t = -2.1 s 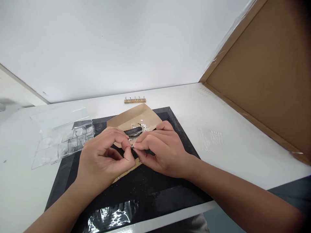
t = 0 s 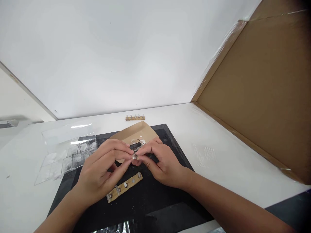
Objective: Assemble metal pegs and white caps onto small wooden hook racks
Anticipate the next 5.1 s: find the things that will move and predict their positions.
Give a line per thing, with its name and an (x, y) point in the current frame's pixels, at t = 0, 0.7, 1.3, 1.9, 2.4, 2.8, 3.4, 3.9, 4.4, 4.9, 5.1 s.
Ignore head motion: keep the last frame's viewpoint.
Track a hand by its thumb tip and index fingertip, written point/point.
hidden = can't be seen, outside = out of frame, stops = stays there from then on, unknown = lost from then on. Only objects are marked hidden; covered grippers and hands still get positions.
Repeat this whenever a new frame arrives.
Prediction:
small translucent white nail tip: (135, 157) (137, 146) (137, 145) (129, 181) stops
left hand: (127, 159)/(133, 159) (124, 153)/(127, 151) (115, 139)/(119, 136) (117, 147)/(122, 139) (119, 149)/(122, 142) (121, 166)/(125, 164) (99, 145)/(106, 120) (77, 154)/(82, 152) (90, 153)/(87, 155) (92, 156)/(93, 156) (91, 155)/(92, 157)
right hand: (138, 157)/(137, 158) (139, 148)/(138, 148) (140, 146)/(139, 147) (129, 186)/(132, 182) (131, 183)/(133, 178) (135, 181)/(135, 178) (137, 162)/(141, 161) (153, 140)/(143, 124) (147, 141)/(143, 128) (146, 143)/(141, 133) (146, 144)/(141, 133)

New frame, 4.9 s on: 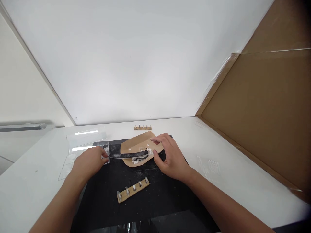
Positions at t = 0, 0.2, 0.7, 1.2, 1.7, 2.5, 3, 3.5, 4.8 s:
left hand: (105, 159)/(105, 159) (104, 158)/(105, 160) (104, 159)/(104, 162) (105, 155)/(101, 163) (103, 154)/(100, 160) (98, 162)/(95, 164) (98, 163)/(98, 163) (96, 161)/(96, 160) (99, 158)/(98, 158)
right hand: (155, 150)/(151, 141) (154, 151)/(151, 141) (154, 152)/(148, 144) (154, 153)/(147, 145) (147, 156)/(154, 160) (153, 150)/(149, 157) (152, 153)/(149, 160) (152, 154)/(148, 161) (151, 157)/(146, 163)

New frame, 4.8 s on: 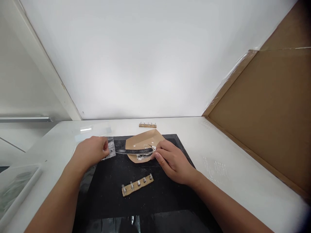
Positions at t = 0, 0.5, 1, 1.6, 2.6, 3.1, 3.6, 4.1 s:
small translucent white nail tip: hidden hidden (123, 140) (150, 153) (152, 154) stops
left hand: (104, 151)/(104, 152) (105, 150)/(104, 150) (124, 140)/(122, 142) (150, 151)/(149, 147) (151, 153)/(149, 152) (151, 155)/(150, 156) (150, 151)/(148, 156) (150, 154)/(148, 154)
right hand: (157, 154)/(152, 159) (157, 154)/(152, 160) (155, 154)/(152, 159) (150, 157)/(150, 153) (153, 155)/(150, 153) (155, 150)/(154, 159) (154, 152)/(152, 156) (153, 157)/(152, 154)

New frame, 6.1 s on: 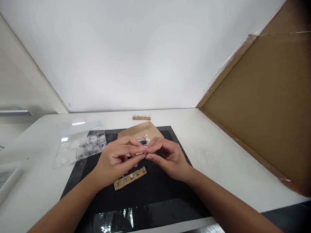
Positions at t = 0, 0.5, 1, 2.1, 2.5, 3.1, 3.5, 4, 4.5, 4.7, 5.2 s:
small translucent white nail tip: (145, 153) (145, 155) (146, 151) (146, 155) (147, 154) (146, 150) (147, 142) (146, 142) (146, 142) (145, 143) (142, 147)
left hand: (141, 156)/(149, 149) (140, 156)/(147, 150) (144, 154)/(143, 150) (144, 159)/(146, 156) (144, 155)/(146, 154) (145, 151)/(145, 151) (115, 135)/(116, 134) (98, 143)/(97, 146) (113, 133)/(117, 131) (134, 150)/(139, 140) (137, 150)/(139, 147)
right hand: (147, 157)/(148, 156) (146, 157)/(148, 157) (146, 156)/(145, 148) (148, 159)/(145, 153) (148, 157)/(146, 151) (150, 150)/(145, 148) (151, 145)/(147, 143) (150, 145)/(146, 143) (150, 145)/(145, 143) (149, 145)/(144, 143) (146, 148)/(142, 147)

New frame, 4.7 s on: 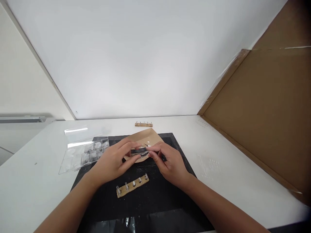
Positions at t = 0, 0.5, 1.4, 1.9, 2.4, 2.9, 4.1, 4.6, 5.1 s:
black nail file: (135, 151) (135, 151) (135, 151) (138, 150) (135, 150) (137, 148) (139, 147) stops
small translucent white nail tip: (148, 150) (144, 154) (146, 152) (147, 149) (147, 149) (152, 143) (145, 142) stops
left hand: (137, 156)/(141, 147) (140, 157)/(142, 154) (138, 155)/(141, 153) (136, 154)/(135, 152) (134, 153)/(133, 153) (138, 150)/(144, 146) (138, 149)/(139, 155) (138, 149)/(140, 154) (139, 149)/(138, 158)
right hand: (151, 152)/(147, 150) (148, 155)/(145, 154) (149, 152)/(148, 154) (149, 151)/(148, 152) (149, 150)/(148, 151) (154, 143)/(152, 146) (147, 142)/(149, 149) stops

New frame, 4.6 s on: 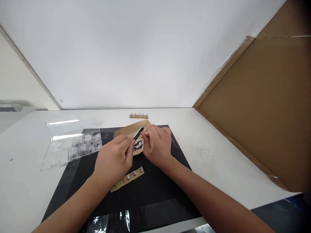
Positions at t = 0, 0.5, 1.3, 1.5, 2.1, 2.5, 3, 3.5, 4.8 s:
black nail file: (135, 138) (135, 138) (134, 140) (133, 139) (134, 138) (135, 138) (127, 139) (130, 139) (133, 140)
small translucent white nail tip: (141, 133) (142, 132) (138, 137) (139, 135) (137, 139) (136, 139) (144, 137) (141, 143) (144, 150)
left hand: (133, 141)/(135, 146) (134, 142)/(133, 151) (132, 142)/(131, 153) (132, 141)/(130, 154) (133, 142)/(131, 153) (133, 143)/(132, 151) (130, 142)/(130, 133) (131, 141)/(133, 132) (142, 149)/(143, 148)
right hand: (144, 133)/(146, 141) (143, 132)/(145, 140) (140, 134)/(144, 142) (140, 135)/(144, 143) (141, 134)/(145, 142) (141, 135)/(144, 143) (145, 136)/(149, 140) (141, 142)/(147, 145) (144, 149)/(151, 156)

